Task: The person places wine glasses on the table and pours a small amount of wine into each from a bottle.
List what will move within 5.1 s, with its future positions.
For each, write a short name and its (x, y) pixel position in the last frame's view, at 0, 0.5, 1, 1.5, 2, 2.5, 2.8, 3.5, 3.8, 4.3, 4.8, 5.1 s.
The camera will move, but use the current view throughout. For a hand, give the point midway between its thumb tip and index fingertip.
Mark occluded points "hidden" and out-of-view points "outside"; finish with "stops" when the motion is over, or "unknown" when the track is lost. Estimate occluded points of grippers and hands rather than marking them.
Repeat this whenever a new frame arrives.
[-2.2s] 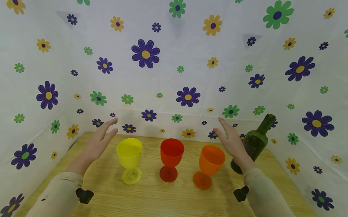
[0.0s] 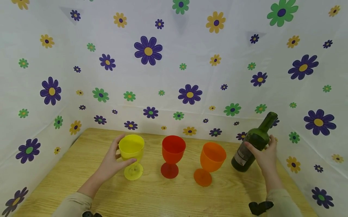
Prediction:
green glass wine bottle: (255, 142) (255, 141) (254, 141) (250, 139) (236, 131) (219, 117) (210, 116) (193, 120) (187, 121) (183, 121) (180, 122) (179, 122)
right hand: (259, 138) (255, 136) (256, 136) (250, 133) (234, 127) (219, 118) (209, 117) (189, 119) (183, 120) (178, 121) (174, 121) (173, 121)

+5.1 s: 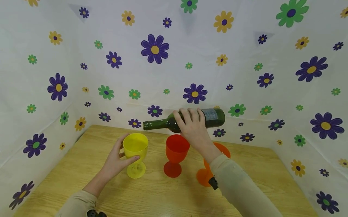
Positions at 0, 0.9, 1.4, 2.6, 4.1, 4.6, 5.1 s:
green glass wine bottle: (185, 121) (181, 121) (181, 120) (182, 121) (181, 123) stops
left hand: (136, 143) (136, 143) (136, 143) (136, 143) (136, 143) (135, 143) (125, 143)
right hand: (178, 120) (174, 119) (174, 119) (174, 120) (172, 124) (170, 124) (169, 124)

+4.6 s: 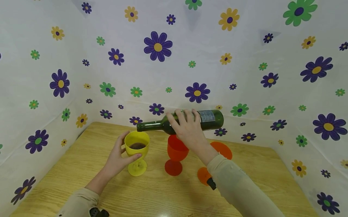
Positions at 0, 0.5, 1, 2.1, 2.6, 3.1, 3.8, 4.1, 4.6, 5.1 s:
green glass wine bottle: (181, 122) (180, 122) (181, 123) (207, 125) (221, 129) (226, 130) stops
left hand: (137, 141) (127, 141) (163, 165) (179, 145) (180, 143) stops
right hand: (172, 123) (171, 123) (172, 124) (197, 125) (210, 129) (214, 131) stops

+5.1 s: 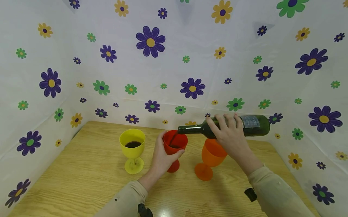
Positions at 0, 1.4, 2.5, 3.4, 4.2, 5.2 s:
green glass wine bottle: (224, 127) (223, 129) (221, 130) (219, 130) (218, 131) (217, 131)
left hand: (176, 139) (176, 139) (176, 139) (176, 139) (175, 139) (187, 155)
right hand: (211, 127) (211, 128) (207, 131) (206, 131) stops

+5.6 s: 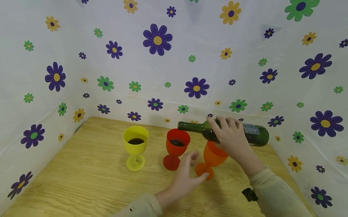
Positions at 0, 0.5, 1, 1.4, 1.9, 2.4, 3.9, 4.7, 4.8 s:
green glass wine bottle: (223, 131) (231, 133) (244, 137) (258, 144) (271, 151) (274, 152) (277, 150) stops
left hand: (204, 161) (207, 154) (214, 150) (216, 148) stops
right hand: (210, 131) (217, 132) (230, 135) (242, 141) (251, 150) (253, 150) (255, 149) stops

